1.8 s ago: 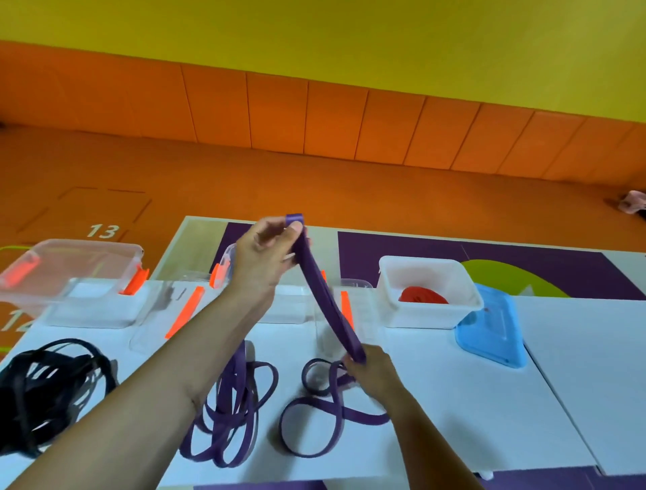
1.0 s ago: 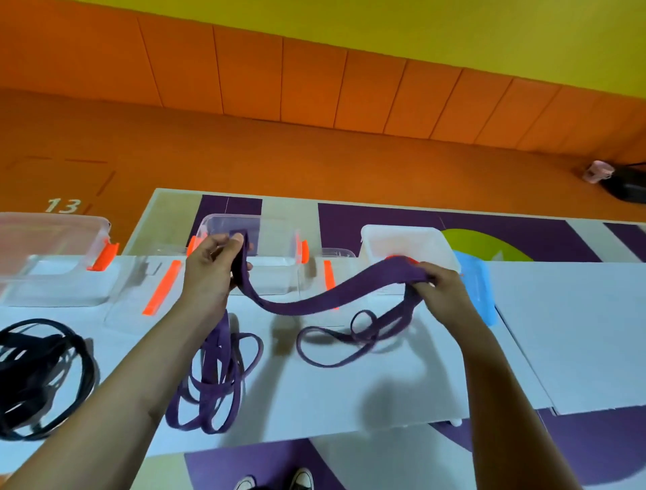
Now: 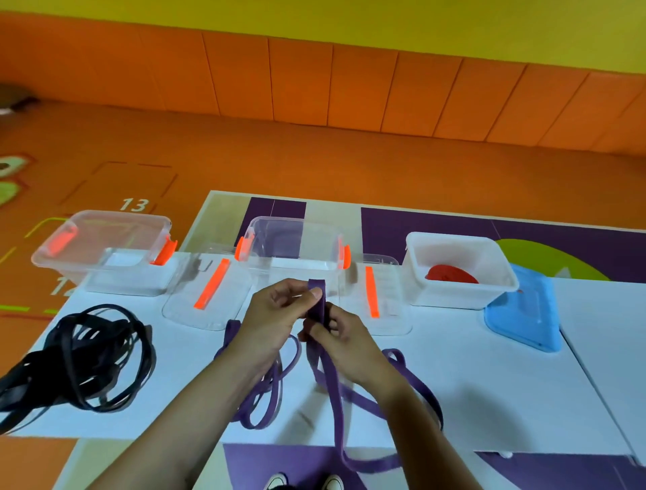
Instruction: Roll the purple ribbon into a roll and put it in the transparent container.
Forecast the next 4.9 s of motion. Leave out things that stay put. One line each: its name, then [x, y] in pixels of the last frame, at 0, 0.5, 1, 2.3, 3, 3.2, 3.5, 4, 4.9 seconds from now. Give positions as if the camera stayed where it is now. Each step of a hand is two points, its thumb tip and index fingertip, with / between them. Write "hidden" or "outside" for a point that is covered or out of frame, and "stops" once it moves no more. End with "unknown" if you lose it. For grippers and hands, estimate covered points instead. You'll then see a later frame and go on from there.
purple ribbon band: [331, 379] [353, 388] [335, 372] [327, 308] [308, 305] [317, 287] [312, 291] [306, 283] [315, 290]
left hand: [316, 293]/[318, 295] [299, 296]/[304, 276] [295, 286]/[310, 282] [320, 288]/[316, 282] [312, 312]/[317, 305] [318, 291]/[320, 282] [319, 295]/[318, 296] [299, 285]/[299, 276] [304, 290]/[308, 277]
right hand: [310, 322]/[304, 318] [322, 321]/[303, 319] [308, 307]/[302, 319] [311, 302]/[319, 264] [301, 314]/[293, 269] [299, 308]/[309, 281] [305, 307]/[309, 264] [299, 310]/[318, 272] [315, 311]/[314, 289]

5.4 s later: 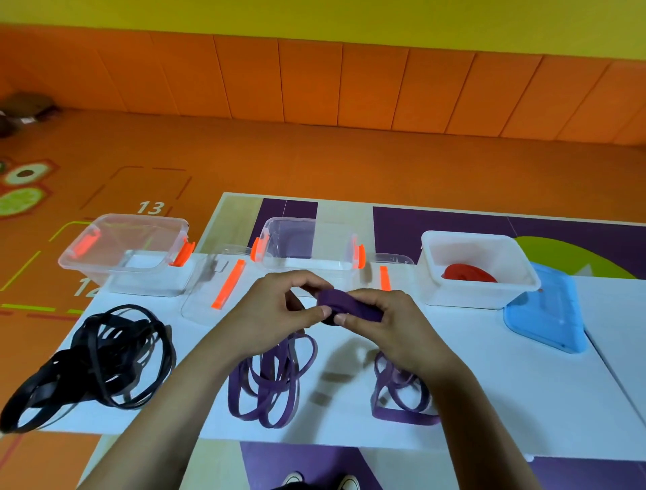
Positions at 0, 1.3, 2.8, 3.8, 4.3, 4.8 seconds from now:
purple ribbon band: [338, 305] [340, 303] [335, 277] [336, 270] [336, 295] [353, 268]
left hand: [327, 308]/[332, 289] [338, 305]/[344, 289] [321, 278]/[323, 260] [324, 273]/[325, 263] [328, 297]/[332, 280] [334, 275]/[337, 264]
right hand: [336, 316]/[331, 307] [342, 314]/[340, 297] [345, 287]/[346, 277] [353, 271]/[337, 270] [341, 297]/[339, 289] [375, 271]/[362, 278]

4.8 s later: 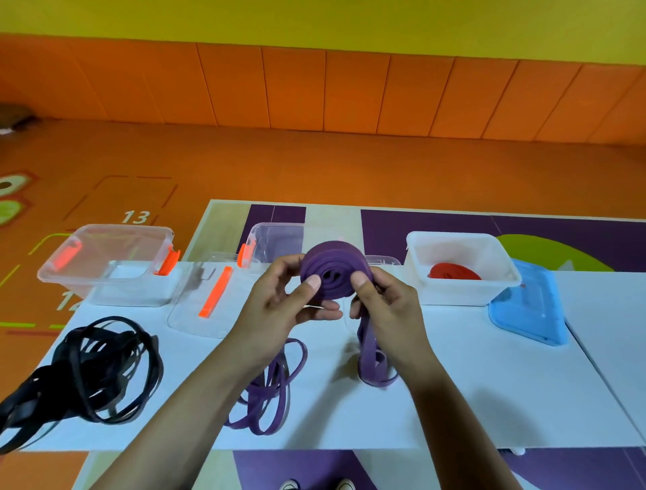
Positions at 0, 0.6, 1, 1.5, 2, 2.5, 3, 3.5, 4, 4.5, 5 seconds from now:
purple ribbon band: [334, 271] [322, 302] [329, 284] [317, 307] [326, 293] [319, 305] [327, 299] [314, 311] [326, 308] [311, 317] [314, 304]
left hand: [316, 278]/[319, 267] [320, 308]/[318, 291] [314, 289]/[308, 275] [320, 318]/[320, 280] [317, 295]/[309, 278] [313, 308]/[306, 287] [312, 296]/[310, 288] [309, 298]/[307, 281] [310, 299]/[309, 297] [299, 291]/[297, 287] [300, 285]/[301, 285]
right hand: [356, 273]/[344, 279] [326, 302]/[325, 293] [344, 294]/[336, 287] [339, 314]/[334, 307] [345, 305]/[346, 301] [341, 309]/[336, 304] [344, 306]/[341, 296] [335, 310]/[332, 301] [346, 307]/[342, 299] [329, 310]/[326, 302] [327, 308]/[326, 299]

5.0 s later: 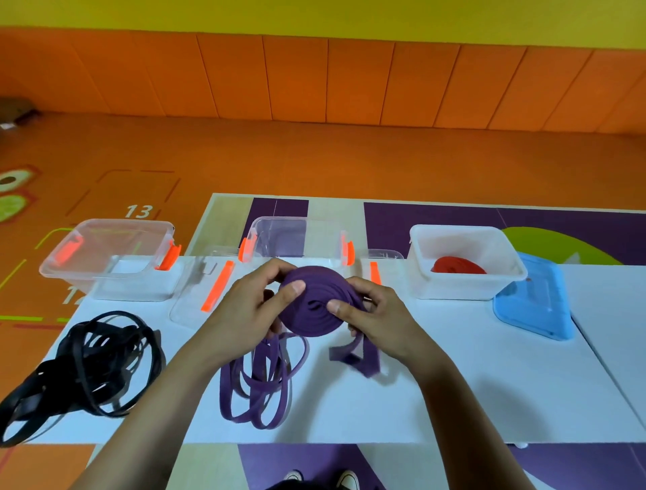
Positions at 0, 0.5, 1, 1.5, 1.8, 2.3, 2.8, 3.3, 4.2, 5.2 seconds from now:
purple ribbon band: [315, 300] [270, 263] [246, 257] [276, 265] [299, 288] [307, 285] [317, 294] [316, 286] [313, 323] [297, 245]
left hand: [300, 281]/[302, 280] [241, 249]/[244, 252] [215, 248]/[218, 250] [253, 254]/[254, 247] [286, 278]/[289, 270] [282, 275]/[285, 270] [302, 278]/[295, 275] [299, 278]/[298, 275] [297, 305]/[293, 307] [280, 247]/[281, 241]
right hand: [328, 303]/[328, 295] [348, 340]/[344, 334] [367, 322]/[371, 319] [359, 356]/[360, 334] [337, 273]/[333, 252] [327, 276]/[318, 275] [337, 283]/[330, 277] [343, 281]/[338, 280] [341, 289]/[333, 291] [305, 247]/[312, 241]

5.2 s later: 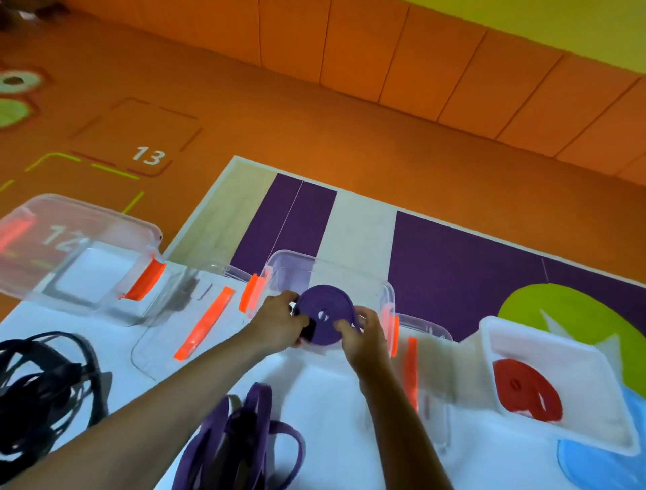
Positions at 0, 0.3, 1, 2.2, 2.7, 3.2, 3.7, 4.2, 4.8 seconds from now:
purple ribbon band: [325, 314] [320, 317] [322, 323] [319, 346] stops
purple ribbon band: [240, 443] [240, 443] [240, 443] [253, 440] [252, 443] [305, 476] outside outside [272, 442]
left hand: [302, 320]/[305, 306] [300, 321]/[305, 323] [306, 320]/[304, 314] outside outside [178, 488]/outside outside outside [12, 461]/outside
right hand: [337, 325]/[347, 314] [326, 317]/[336, 316] [324, 321]/[343, 314] outside outside outside outside outside outside

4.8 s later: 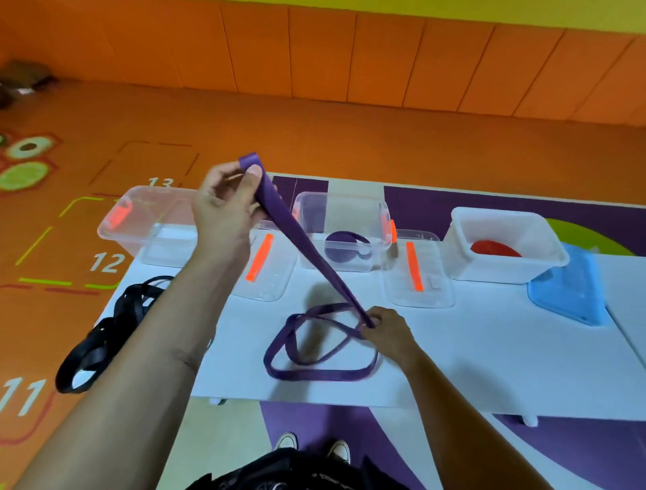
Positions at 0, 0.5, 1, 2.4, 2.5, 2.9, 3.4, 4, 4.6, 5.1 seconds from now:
purple ribbon band: [328, 293] [381, 284] [364, 318] [397, 321] [399, 321] [408, 327] stops
left hand: [259, 174]/[254, 169] [248, 198]/[244, 196] [291, 235]/[276, 224] [295, 257]/[292, 248] [293, 259]/[293, 251] [303, 276]/[310, 264] [309, 277]/[310, 274] [325, 281]/[320, 276] [329, 266]/[329, 257] [325, 284]/[329, 270]
right hand: [361, 333]/[359, 328] [509, 347]/[498, 336] [470, 323]/[472, 301] [300, 283]/[299, 295] [304, 278]/[297, 294] [308, 266]/[308, 292] [313, 287]/[305, 249] [317, 287]/[318, 240] [312, 277]/[334, 270] [319, 288]/[317, 233]

